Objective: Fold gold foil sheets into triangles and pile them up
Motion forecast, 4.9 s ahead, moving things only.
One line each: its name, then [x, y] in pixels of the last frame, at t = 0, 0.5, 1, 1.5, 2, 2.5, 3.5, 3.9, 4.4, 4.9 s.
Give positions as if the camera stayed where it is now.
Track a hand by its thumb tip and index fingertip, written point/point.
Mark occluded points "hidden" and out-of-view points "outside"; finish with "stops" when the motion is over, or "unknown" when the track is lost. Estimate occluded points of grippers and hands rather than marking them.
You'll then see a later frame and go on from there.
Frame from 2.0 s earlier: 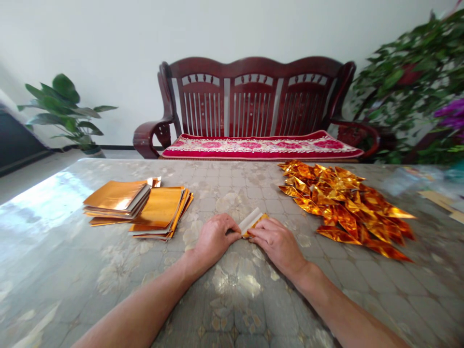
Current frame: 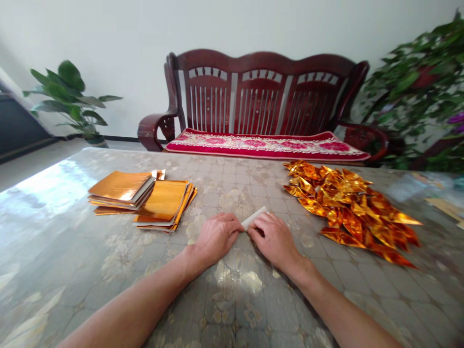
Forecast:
left hand: [236, 230]/[244, 234] [234, 231]/[245, 233] [242, 240]/[248, 235] [243, 243]/[246, 238] stops
right hand: [251, 227]/[253, 235] [254, 226]/[255, 232] [253, 226]/[254, 231] [258, 230]/[260, 229] [260, 226]/[264, 232] [263, 224]/[267, 231] [259, 226]/[256, 229] [261, 231]/[257, 234] [262, 240]/[254, 232] [262, 239]/[255, 232]

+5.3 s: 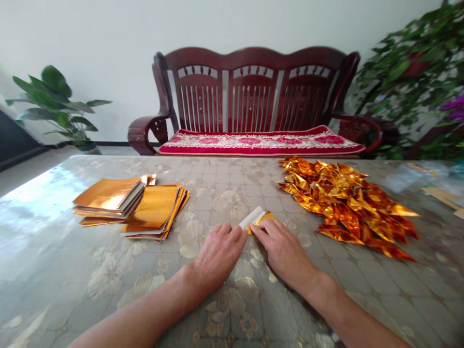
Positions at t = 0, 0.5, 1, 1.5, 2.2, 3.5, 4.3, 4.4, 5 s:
gold foil sheet: [252, 220] [251, 221] [251, 222] [250, 223] [253, 232] [258, 245] [253, 249] [250, 251] [247, 255]
left hand: [239, 246]/[244, 241] [239, 245]/[243, 241] [241, 246]/[244, 242] [235, 238]/[242, 232] [239, 240]/[241, 236] [250, 250]/[248, 248] [246, 243]/[246, 222] [245, 236]/[246, 225] [238, 229]/[241, 233]
right hand: [259, 237]/[251, 229] [261, 229]/[250, 226] [258, 225]/[255, 226] [263, 227]/[253, 226] [270, 228]/[272, 225] [268, 231]/[271, 234] [260, 230]/[255, 231] [259, 230]/[254, 232] [254, 231]/[253, 235]

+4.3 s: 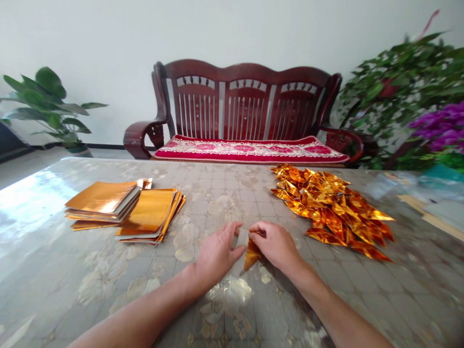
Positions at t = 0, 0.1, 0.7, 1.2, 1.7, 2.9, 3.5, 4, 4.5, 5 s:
gold foil sheet: [246, 252] [244, 254] [241, 258] [241, 260] stops
left hand: [240, 246]/[241, 226] [239, 240]/[240, 228] [232, 232]/[236, 236] [231, 233]/[232, 239] [230, 233]/[231, 239] [234, 239]/[236, 245] [234, 240]/[232, 245] stops
right hand: [254, 234]/[249, 235] [253, 234]/[248, 235] [248, 235]/[247, 239] [248, 235]/[246, 239] [245, 234]/[242, 240] [243, 239]/[241, 242] [254, 247]/[252, 250] [251, 245]/[244, 248] [250, 246]/[247, 256] [248, 250]/[243, 254]

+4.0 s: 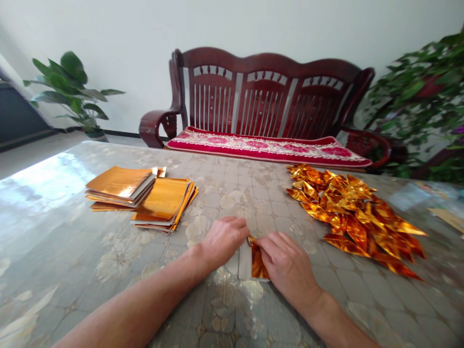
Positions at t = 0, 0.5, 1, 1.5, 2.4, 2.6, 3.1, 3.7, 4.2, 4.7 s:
gold foil sheet: [252, 260] [253, 260] [252, 261] [256, 256] [256, 255] [256, 256] [255, 251] [253, 245] stops
left hand: [248, 236]/[243, 240] [246, 239]/[242, 241] [246, 239]/[242, 242] [249, 261]/[251, 262] [247, 264]/[248, 262] [248, 264]/[250, 259] [245, 256]/[249, 253] [253, 264]/[251, 251] [254, 258]/[249, 247] [252, 252]/[248, 244]
right hand: [265, 245]/[257, 246] [263, 245]/[260, 255] [261, 249]/[256, 252] [262, 252]/[259, 258] [257, 247]/[249, 240] [256, 244]/[247, 237] [277, 258]/[258, 253] [262, 249]/[262, 253] [262, 249]/[260, 248] [262, 248]/[259, 248]

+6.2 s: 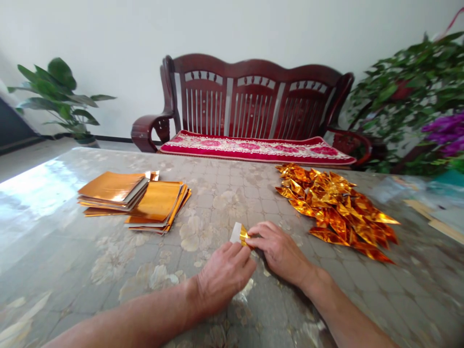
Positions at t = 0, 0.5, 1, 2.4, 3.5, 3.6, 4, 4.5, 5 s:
left hand: [246, 268]/[247, 270] [235, 255]/[238, 254] [243, 262]/[242, 241] [239, 262]/[251, 247] [232, 235]/[235, 229] [233, 235]/[235, 231] [234, 234]/[235, 233] [233, 235]/[230, 242] [233, 248]/[234, 252]
right hand: [257, 243]/[242, 246] [257, 246]/[246, 250] [246, 242]/[248, 246] [252, 236]/[247, 228] [250, 237]/[245, 234] [250, 236]/[245, 234] [250, 237]/[248, 235] [251, 238]/[249, 242] [253, 237]/[252, 241]

